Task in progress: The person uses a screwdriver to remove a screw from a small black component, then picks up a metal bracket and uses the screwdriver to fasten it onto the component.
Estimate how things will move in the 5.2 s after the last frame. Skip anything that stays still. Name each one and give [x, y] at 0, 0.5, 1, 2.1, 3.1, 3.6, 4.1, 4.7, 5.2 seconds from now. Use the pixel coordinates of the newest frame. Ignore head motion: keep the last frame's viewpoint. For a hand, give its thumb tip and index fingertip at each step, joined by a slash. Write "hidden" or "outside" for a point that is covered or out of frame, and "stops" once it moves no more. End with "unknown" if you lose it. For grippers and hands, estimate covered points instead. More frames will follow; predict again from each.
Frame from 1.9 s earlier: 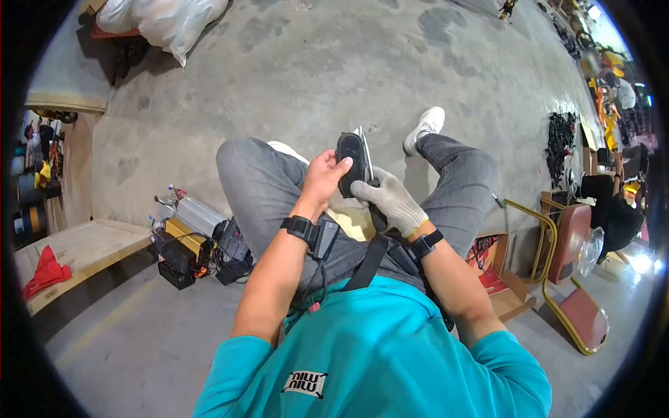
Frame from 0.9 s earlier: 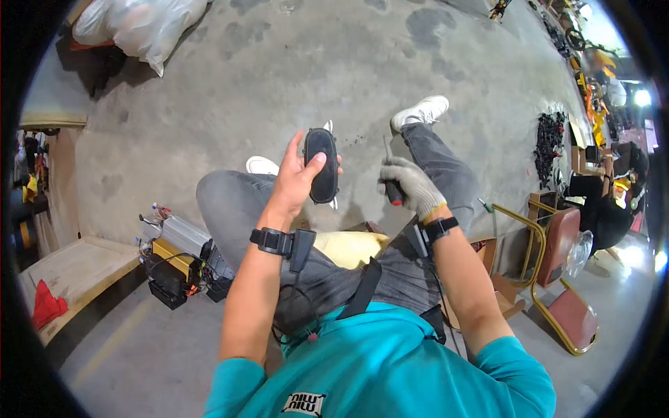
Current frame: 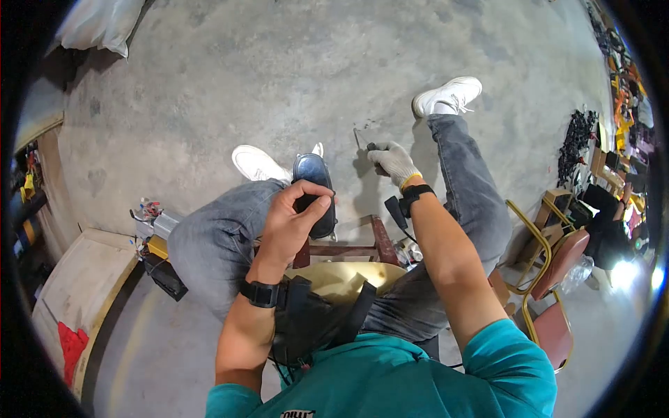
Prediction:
black oval component with metal bracket: [315, 193] [313, 193] [312, 195] [318, 253] [327, 255] [327, 252] [327, 251] [324, 247] [315, 257]
screwdriver with black and red handle: [372, 149] [372, 146] [375, 147] [393, 307] [390, 312] [394, 310] [397, 300] [412, 291] [430, 293]
left hand: [329, 198]/[332, 196] [326, 198]/[328, 194] [326, 197]/[329, 193] [326, 252]/[333, 239] [335, 254]/[340, 248] [338, 251]/[341, 247] [336, 251]/[341, 246] [333, 251]/[327, 210] [317, 264]/[326, 228]
right hand: [369, 155]/[370, 153] [370, 151]/[371, 149] [374, 153]/[373, 149] [407, 328]/[403, 299] [404, 332]/[400, 305] [409, 331]/[409, 304] [431, 317]/[429, 293] [441, 311]/[451, 289] [456, 319]/[467, 295]

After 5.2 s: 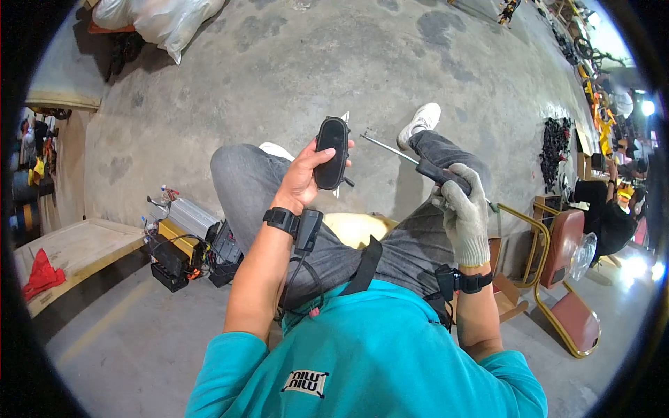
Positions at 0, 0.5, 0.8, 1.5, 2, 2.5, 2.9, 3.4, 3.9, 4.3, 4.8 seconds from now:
black oval component with metal bracket: [331, 154] [343, 155] [346, 156] stops
left hand: [333, 150]/[340, 134] [338, 152]/[348, 138] [343, 155]/[351, 142] [353, 163]/[350, 133] stops
right hand: [449, 184]/[452, 169] [448, 177]/[450, 162] [444, 173]/[447, 160] [443, 173]/[446, 160] [442, 174]/[446, 161] [441, 175]/[445, 159] [441, 178]/[448, 160] [444, 174]/[446, 163] [441, 177]/[447, 161] [444, 173]/[449, 160] [436, 177]/[440, 168]

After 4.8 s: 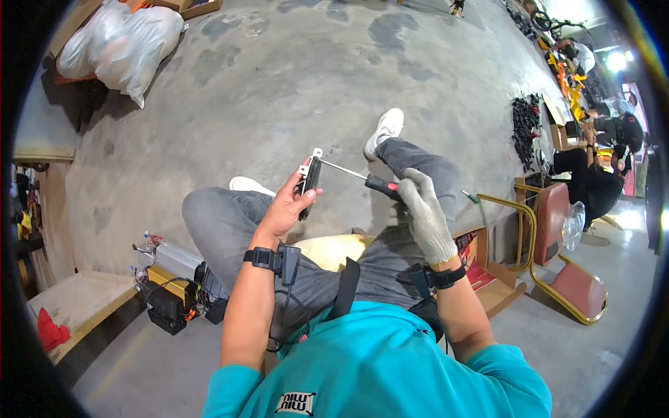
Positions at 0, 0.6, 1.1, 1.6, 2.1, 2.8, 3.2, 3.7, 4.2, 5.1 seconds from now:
black oval component with metal bracket: [310, 185] [311, 184] [311, 183] [311, 183] [311, 183] [310, 185] [295, 186] stops
screwdriver with black and red handle: [369, 181] [369, 180] [368, 180] [369, 180] [369, 181] [369, 182] [373, 139] [348, 151] [342, 155] [355, 147]
right hand: [399, 190]/[403, 179] [401, 186]/[402, 176] [401, 187]/[404, 172] [402, 185]/[405, 171] [400, 187]/[399, 181] [401, 184]/[396, 179] [397, 139]/[394, 151] [346, 151]/[355, 159] [340, 152]/[349, 164] [365, 147]/[366, 157]

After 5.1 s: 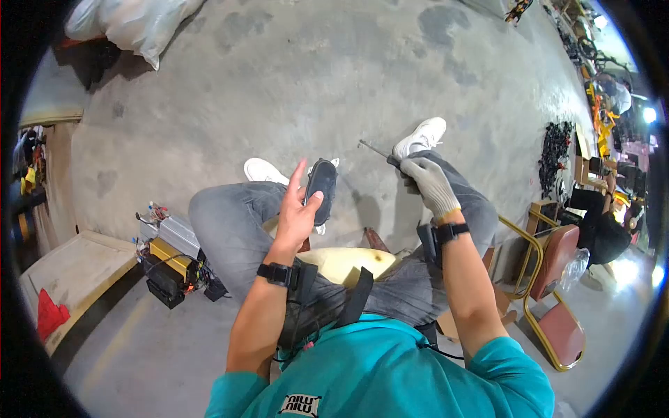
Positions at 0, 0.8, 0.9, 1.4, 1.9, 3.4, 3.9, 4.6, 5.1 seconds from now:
black oval component with metal bracket: [320, 192] [337, 204] [338, 205] [338, 202] [339, 204] [313, 184] [309, 191] [336, 197] [338, 199]
screwdriver with black and red handle: [392, 160] [399, 244] [399, 245] [399, 243] [398, 245] [431, 228] [433, 226] [400, 227] [390, 222]
left hand: [321, 195]/[306, 163] [344, 212]/[350, 200] [346, 213]/[351, 204] [345, 208]/[348, 205] [346, 210]/[350, 207] [310, 192]/[319, 176] [300, 196]/[319, 168] [340, 203]/[342, 193] [340, 207]/[339, 198]
right hand: [403, 164]/[402, 173] [425, 254]/[414, 247] [426, 253]/[418, 252] [425, 254]/[415, 247] [423, 256]/[414, 249] [460, 252]/[460, 232] [462, 250]/[460, 229] [427, 246]/[433, 229] [417, 239]/[424, 220]

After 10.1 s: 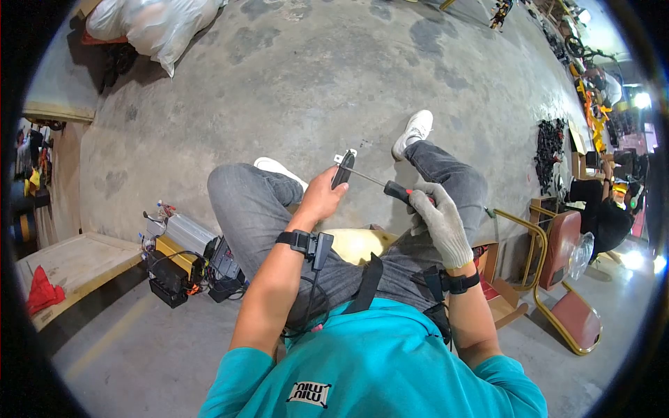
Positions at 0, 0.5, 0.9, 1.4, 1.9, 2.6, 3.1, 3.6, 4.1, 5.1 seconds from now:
black oval component with metal bracket: [343, 173] [356, 185] [364, 199] [370, 196] [353, 164] [332, 169] [329, 171] [332, 171] [333, 176] [347, 177]
screwdriver with black and red handle: [389, 188] [429, 172] [397, 168] [402, 180] [387, 175] [395, 169] [387, 151] [379, 153] [379, 152] [393, 210]
left hand: [345, 186]/[340, 172] [356, 190]/[352, 179] [361, 204]/[364, 188] [362, 194]/[358, 169] [344, 167]/[349, 156] [335, 163]/[340, 155] [333, 167]/[334, 160] [334, 167]/[331, 162] [333, 169]/[322, 160] [339, 170]/[353, 170]
right hand: [421, 192]/[416, 190] [423, 196]/[415, 180] [387, 190]/[386, 173] [390, 200]/[385, 179] [367, 186]/[366, 176] [388, 171]/[385, 178] [384, 153]/[385, 163] [376, 153]/[378, 165] [377, 152]/[377, 163] [408, 224]/[399, 219]

